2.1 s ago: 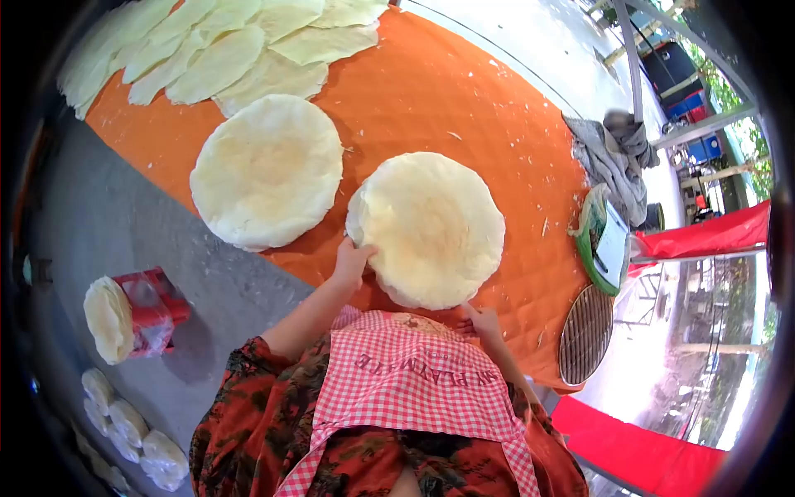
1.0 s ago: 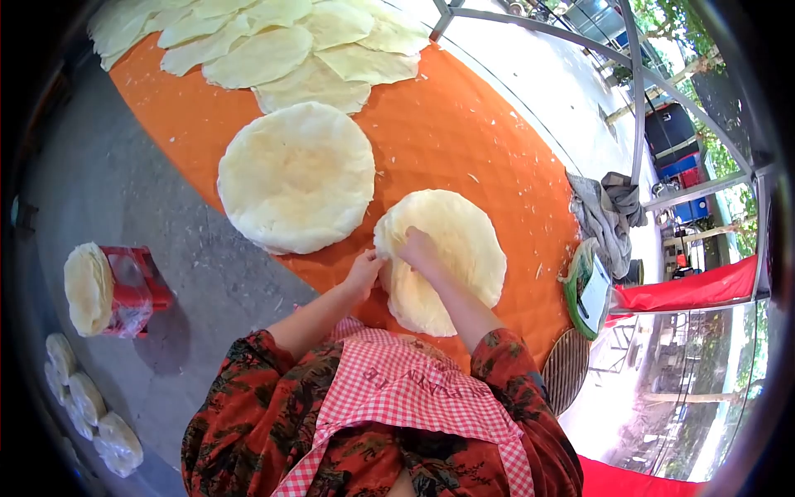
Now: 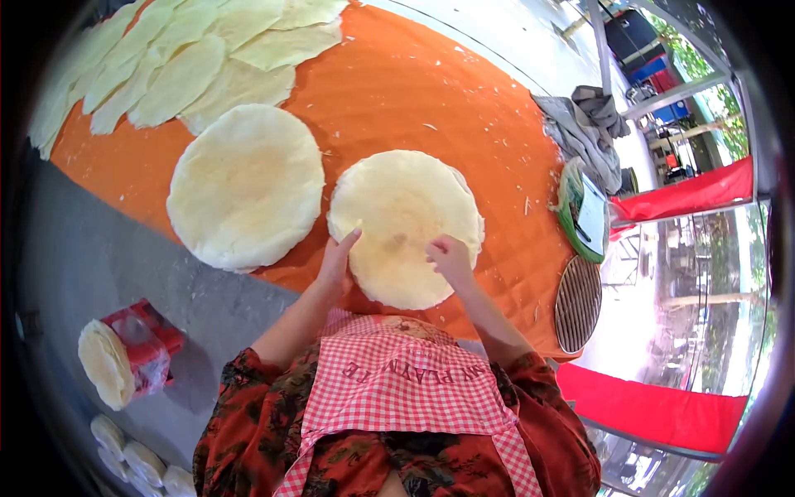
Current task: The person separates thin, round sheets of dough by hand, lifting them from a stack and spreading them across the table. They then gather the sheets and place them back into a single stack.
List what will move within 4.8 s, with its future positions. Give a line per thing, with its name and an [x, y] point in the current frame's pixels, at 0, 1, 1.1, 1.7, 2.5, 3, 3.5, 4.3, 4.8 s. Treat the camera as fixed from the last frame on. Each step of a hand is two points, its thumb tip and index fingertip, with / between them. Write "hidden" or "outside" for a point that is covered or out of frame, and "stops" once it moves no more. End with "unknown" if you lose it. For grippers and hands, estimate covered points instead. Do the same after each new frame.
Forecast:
stack of round dough sheets: [406, 229] [417, 224] [418, 225] [426, 225] [443, 249] [464, 243] [219, 162] [234, 184] [238, 182]
left hand: [358, 232]/[359, 222] [361, 239]/[356, 231] [359, 242]/[353, 233] [384, 235]/[378, 226] [371, 220]/[380, 228] [397, 228]/[398, 224] [155, 204]/[160, 191] [171, 212]/[164, 206] [180, 189]/[172, 162]
right hand: [424, 249]/[428, 247] [461, 198]/[463, 192] [462, 202]/[461, 195] [464, 295]/[449, 300] [492, 286]/[494, 268] [520, 263]/[530, 230] [310, 154]/[317, 124] [319, 170]/[338, 162] [331, 181]/[330, 182]

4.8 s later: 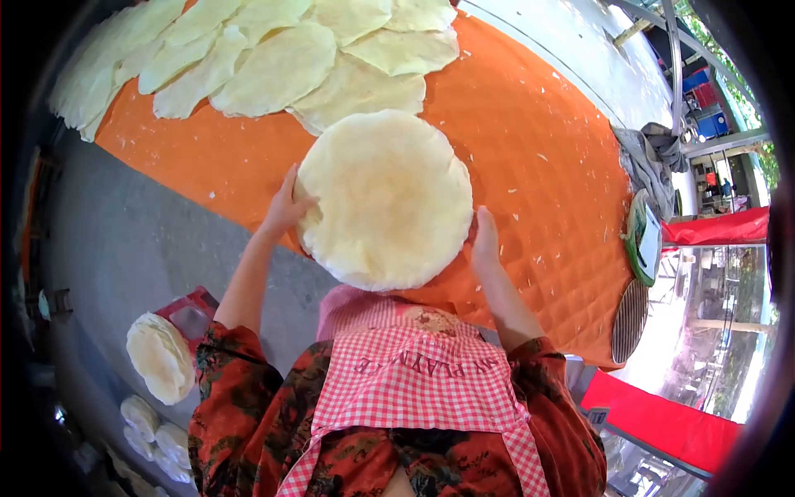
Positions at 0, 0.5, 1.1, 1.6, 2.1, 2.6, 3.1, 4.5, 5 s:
stack of round dough sheets: [385, 199] [381, 198] [387, 197] [396, 195] [375, 189] [356, 180] [363, 160] stops
bunch of thin round dough sheets: hidden hidden hidden hidden [204, 13] [204, 13] [204, 13] [168, 14] [161, 41]
left hand: [313, 198]/[297, 165] [354, 255]/[334, 216] [353, 217]/[335, 175] [353, 213]/[337, 173] [315, 205]/[309, 170] [325, 178]/[327, 134] [344, 170]/[348, 133] [126, 111]/[123, 111] [128, 110]/[125, 110]
right hand: [479, 209]/[469, 206] [384, 102]/[390, 106] [383, 122]/[385, 99] [480, 141]/[477, 128] [480, 222]/[464, 206] [381, 242]/[416, 210] [364, 256]/[392, 224] [174, 21]/[175, 21] [167, 68]/[166, 60]

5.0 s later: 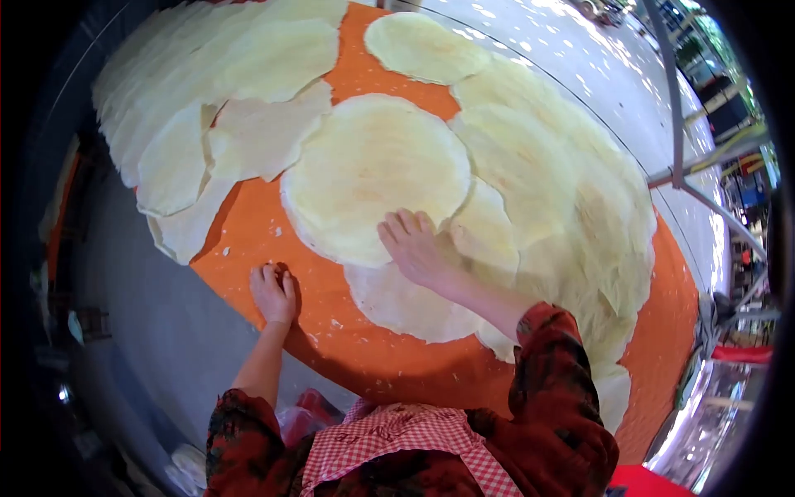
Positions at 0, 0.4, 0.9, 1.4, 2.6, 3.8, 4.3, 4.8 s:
bunch of thin round dough sheets: [376, 178] [430, 240] [437, 245] [506, 159] [542, 286] [511, 363] [489, 338] [474, 359]
thin round dough sheet: [597, 337] [597, 337] [597, 337] [597, 337] [597, 337] [597, 337] [602, 318] [566, 343]
left hand: [285, 274]/[277, 272] [285, 275]/[277, 272] [286, 276]/[277, 274] [288, 276]/[277, 272] [295, 277]/[286, 275] [382, 342]/[409, 331] [420, 356]/[410, 331] [422, 372]/[414, 348]
right hand: [395, 248]/[389, 227] [470, 298]/[461, 287] [503, 273]/[504, 274] [569, 194]/[567, 184] [574, 330]/[574, 325] [485, 418]/[483, 415] [594, 335]/[594, 334] [558, 383]/[555, 377]

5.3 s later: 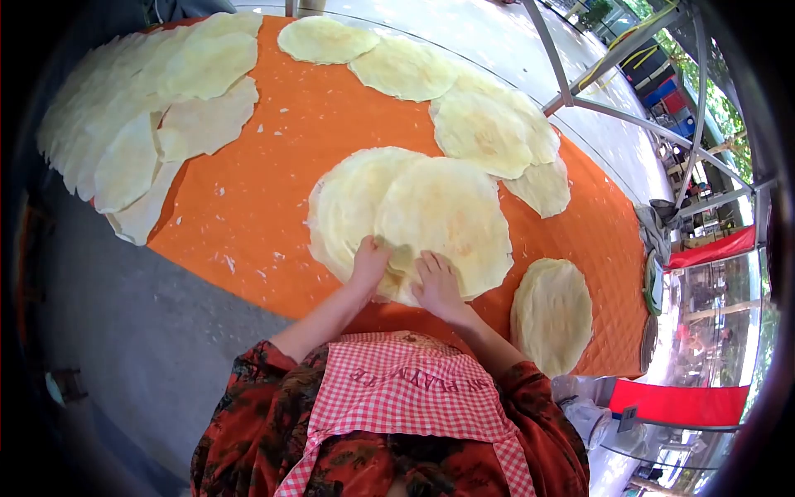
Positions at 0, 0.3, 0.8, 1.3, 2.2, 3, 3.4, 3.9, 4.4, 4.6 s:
bunch of thin round dough sheets: [373, 221] [375, 221] [376, 220] [391, 222] [385, 219] [378, 223] [389, 219] stops
thin round dough sheet: [443, 229] [447, 219] [458, 224] [472, 229] [458, 226] [435, 197] [405, 212] hidden hidden hidden
left hand: [388, 249]/[376, 235] [387, 225]/[373, 215] [401, 229]/[411, 238] [407, 235]/[416, 239] [408, 248]/[410, 254] [352, 226]/[345, 209] [359, 227]/[357, 221] [345, 209]/[344, 206] [343, 226]/[335, 208] [346, 226]/[341, 213]
right hand: [415, 285]/[419, 262] [438, 270]/[437, 264] [418, 265]/[428, 248] [420, 259]/[431, 241] [424, 259]/[427, 258] [431, 242]/[427, 238] [380, 245]/[385, 245] [411, 234]/[416, 228] [385, 247]/[382, 243] [374, 240]/[375, 238]

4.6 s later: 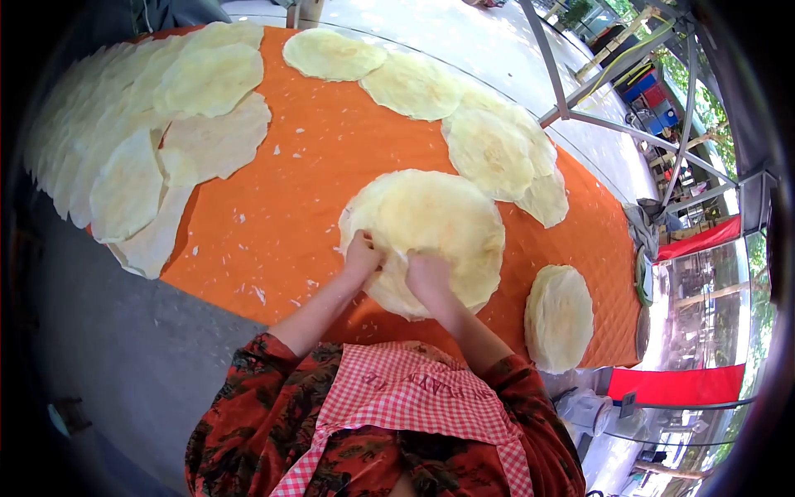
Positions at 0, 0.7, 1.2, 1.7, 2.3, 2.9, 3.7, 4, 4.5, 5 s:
left hand: [384, 252]/[376, 240] [358, 246]/[350, 233] [363, 245]/[360, 242] [370, 263]/[364, 247] [369, 259]/[356, 239] [368, 250]/[359, 240] [379, 251]/[381, 247] [376, 252]/[380, 247] [347, 265]/[341, 257] [359, 267]/[350, 263]
right hand: [413, 265]/[413, 263] [470, 227]/[462, 213] [398, 263]/[398, 259] [473, 202]/[471, 196] [469, 214]/[473, 204] [432, 256]/[429, 252] [391, 269]/[399, 267] [386, 276]/[400, 275] [472, 217]/[465, 210] [376, 273]/[386, 267]

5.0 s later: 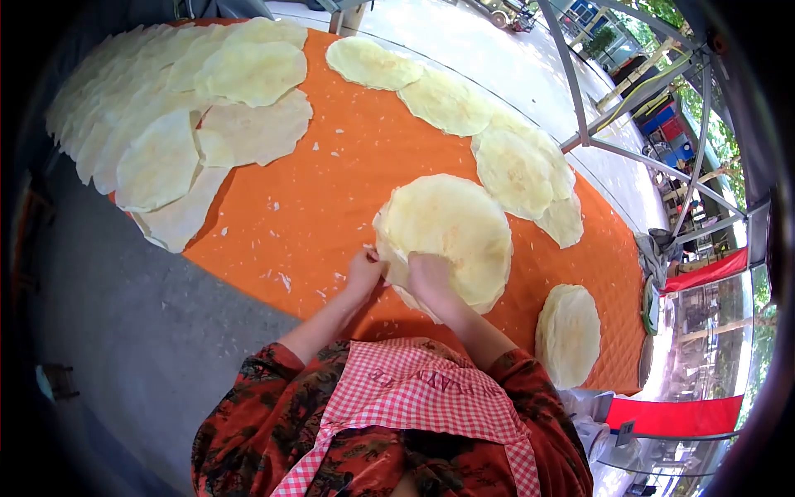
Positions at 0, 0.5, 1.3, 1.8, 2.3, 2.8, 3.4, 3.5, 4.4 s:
left hand: [388, 264]/[380, 260] [383, 256]/[379, 253] [404, 269]/[401, 267] [415, 273]/[416, 264] [412, 278]/[411, 267] [414, 270]/[413, 267] [410, 275]/[407, 274] [410, 275]/[407, 275] [413, 270]/[416, 270]
right hand: [405, 270]/[415, 266] [467, 234]/[466, 226] [444, 278]/[439, 267] [445, 277]/[441, 265] [447, 274]/[446, 263] [428, 279]/[438, 263] [600, 155]/[599, 145] [607, 151]/[606, 140] [430, 281]/[435, 271]

